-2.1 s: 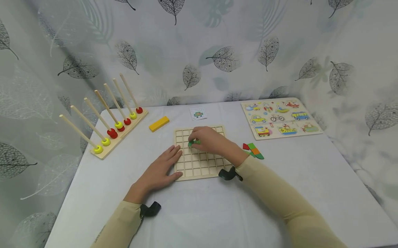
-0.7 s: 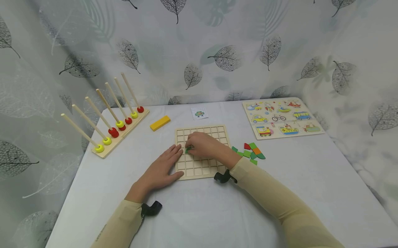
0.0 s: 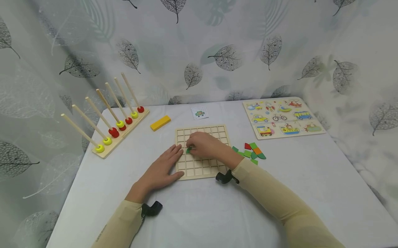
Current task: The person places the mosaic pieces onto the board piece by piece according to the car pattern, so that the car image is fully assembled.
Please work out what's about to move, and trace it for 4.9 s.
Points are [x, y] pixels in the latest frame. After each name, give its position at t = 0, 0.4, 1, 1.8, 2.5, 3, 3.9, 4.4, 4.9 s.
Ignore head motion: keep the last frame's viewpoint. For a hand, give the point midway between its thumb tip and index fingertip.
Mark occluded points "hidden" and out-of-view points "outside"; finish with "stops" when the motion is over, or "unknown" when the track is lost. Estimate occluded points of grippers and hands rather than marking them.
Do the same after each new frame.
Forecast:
light green square tile: [253, 146] [253, 146] [253, 146] [253, 146] [254, 146] [253, 145] [250, 142] [246, 137] [236, 135]
right hand: [190, 151] [198, 145] [217, 140] [244, 137] [255, 144] [255, 145] [253, 143] [248, 139] [238, 138]

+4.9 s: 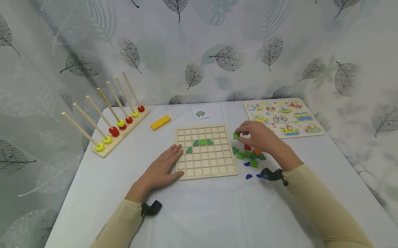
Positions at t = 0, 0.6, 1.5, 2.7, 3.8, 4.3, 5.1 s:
light green square tile: [236, 136] [223, 136] [204, 141] [196, 148] stops
right hand: [239, 138] [226, 138] [206, 143] [197, 149] [197, 150] [210, 141] [245, 138]

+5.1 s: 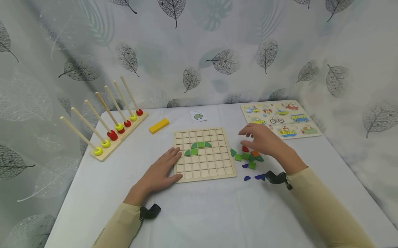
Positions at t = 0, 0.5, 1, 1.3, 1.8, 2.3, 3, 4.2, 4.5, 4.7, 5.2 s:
orange square tile: [255, 154] [255, 154] [255, 153] [254, 153] [254, 152] [254, 150] [252, 148] [236, 144] [232, 144] [228, 145] [216, 144]
right hand: [242, 140] [254, 147] [255, 153] [256, 152] [255, 152] [256, 151] [254, 150] [239, 146] [235, 146] [230, 147] [218, 147]

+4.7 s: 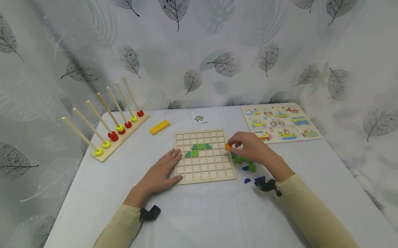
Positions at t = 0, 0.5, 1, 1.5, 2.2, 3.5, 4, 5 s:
orange square tile: [228, 147] [216, 146] [208, 148] [204, 149] [203, 152] stops
right hand: [231, 149] [219, 148] [209, 150] [206, 151] [204, 154] [207, 151] [218, 143] [244, 144]

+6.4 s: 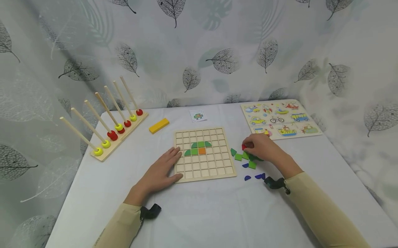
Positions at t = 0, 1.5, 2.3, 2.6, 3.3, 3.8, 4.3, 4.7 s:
red quarter-circle tile: [244, 147] [232, 141] [218, 142] [214, 144] [208, 148] stops
right hand: [246, 148] [232, 143] [218, 144] [214, 146] [209, 151] [210, 151] [212, 147] [226, 142]

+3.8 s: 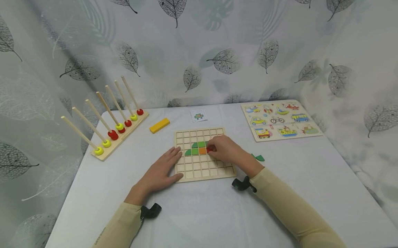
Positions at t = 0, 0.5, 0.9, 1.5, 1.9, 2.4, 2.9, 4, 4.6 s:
dark green quarter-circle tile: hidden hidden hidden [233, 151] [234, 151] [237, 148] [237, 146] [230, 142] [224, 142]
right hand: [210, 151] [213, 147] [226, 142] [233, 149] [234, 152] [239, 146] [239, 146] [233, 144] [226, 145]

